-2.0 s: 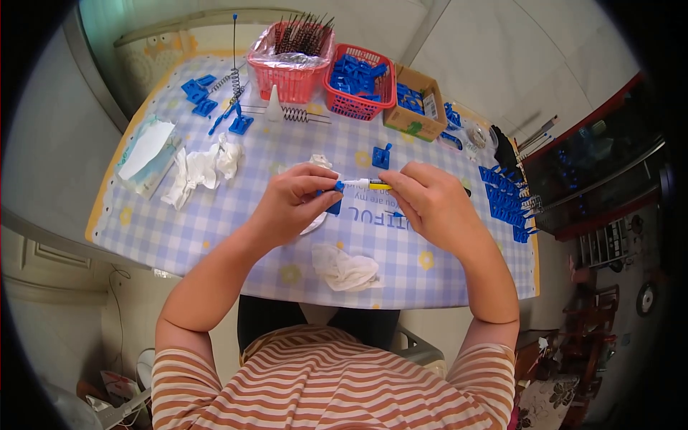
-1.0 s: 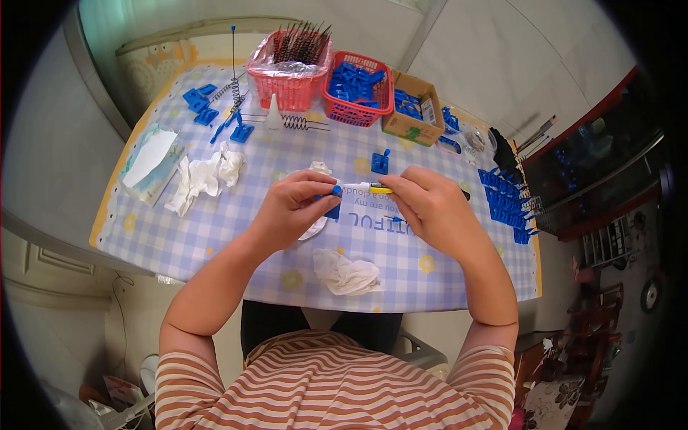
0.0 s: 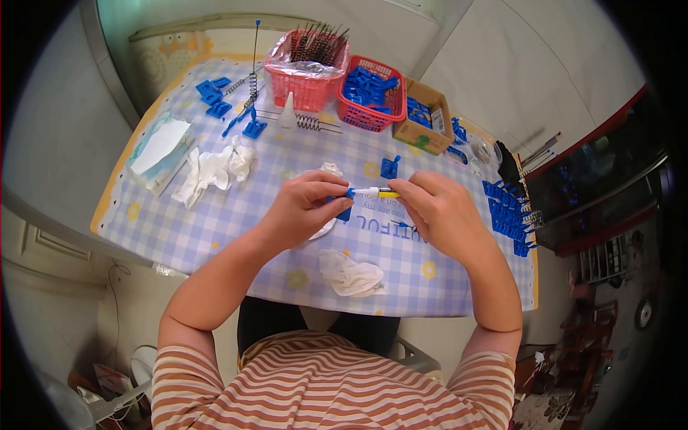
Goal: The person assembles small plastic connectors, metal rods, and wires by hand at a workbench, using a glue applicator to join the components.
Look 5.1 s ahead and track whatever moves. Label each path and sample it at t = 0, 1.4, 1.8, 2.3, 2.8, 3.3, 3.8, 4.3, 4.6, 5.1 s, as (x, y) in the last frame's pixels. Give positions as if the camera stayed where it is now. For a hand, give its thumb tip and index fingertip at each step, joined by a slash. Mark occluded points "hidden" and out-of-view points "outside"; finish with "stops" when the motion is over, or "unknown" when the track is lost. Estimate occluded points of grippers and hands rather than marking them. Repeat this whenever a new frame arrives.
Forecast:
yellow glue tube with white nozzle: (385, 193) hidden (387, 194) (386, 194) (385, 193) (387, 192) (385, 195) (372, 213) (347, 225) (346, 224)
blue plastic clip connector: (344, 206) (344, 207) (345, 207) (345, 207) (343, 206) (344, 206) (342, 202) (330, 182) (324, 178) (324, 185)
left hand: (344, 203)/(350, 194) (344, 204)/(349, 195) (345, 205)/(349, 194) (345, 205)/(349, 196) (344, 203)/(348, 194) (345, 203)/(349, 193) (343, 200)/(349, 191) (329, 180)/(333, 173) (325, 173)/(328, 165) (326, 181)/(330, 172)

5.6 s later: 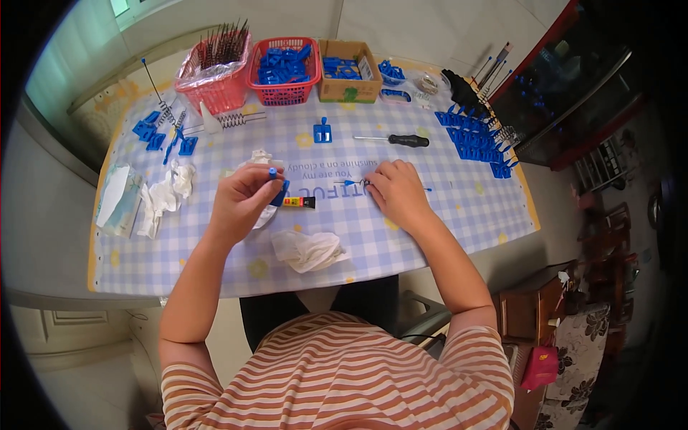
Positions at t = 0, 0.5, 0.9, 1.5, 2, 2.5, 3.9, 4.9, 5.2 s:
blue plastic clip connector: (278, 188) (306, 201) (317, 196) (325, 210) (333, 210) (326, 202) (318, 197) stops
black spring rod with blue tips: (376, 185) (370, 186) (391, 183) (402, 192) (409, 194) (407, 141) (350, 133) (343, 138) (341, 141)
left hand: (276, 183)/(280, 178) (313, 199)/(315, 195) (319, 185)/(320, 185) (330, 199)/(332, 197) (336, 202)/(339, 198) (329, 197)/(335, 187) (322, 191)/(325, 183) unknown
right hand: (371, 188)/(369, 180) (364, 192)/(359, 182) (345, 224)/(351, 210) (363, 195)/(350, 186) (375, 195)/(368, 181) (372, 158)/(364, 148) (330, 163)/(331, 152) (328, 169)/(330, 159) (327, 173)/(329, 162)

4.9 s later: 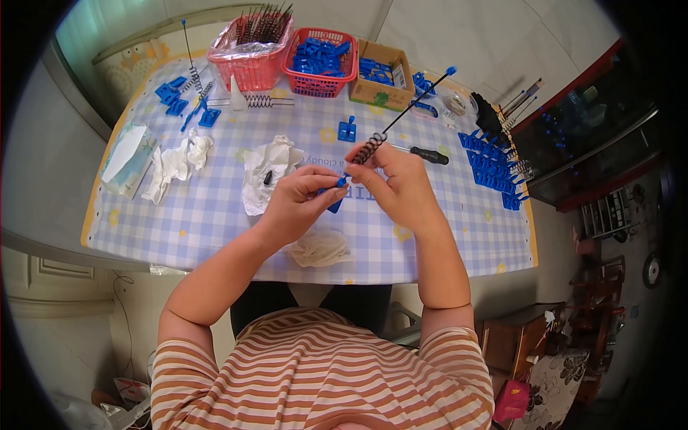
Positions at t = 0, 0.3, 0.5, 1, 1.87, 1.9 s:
black spring rod with blue tips: (376, 141) (374, 143) (383, 140) (397, 136) (389, 141) (389, 141)

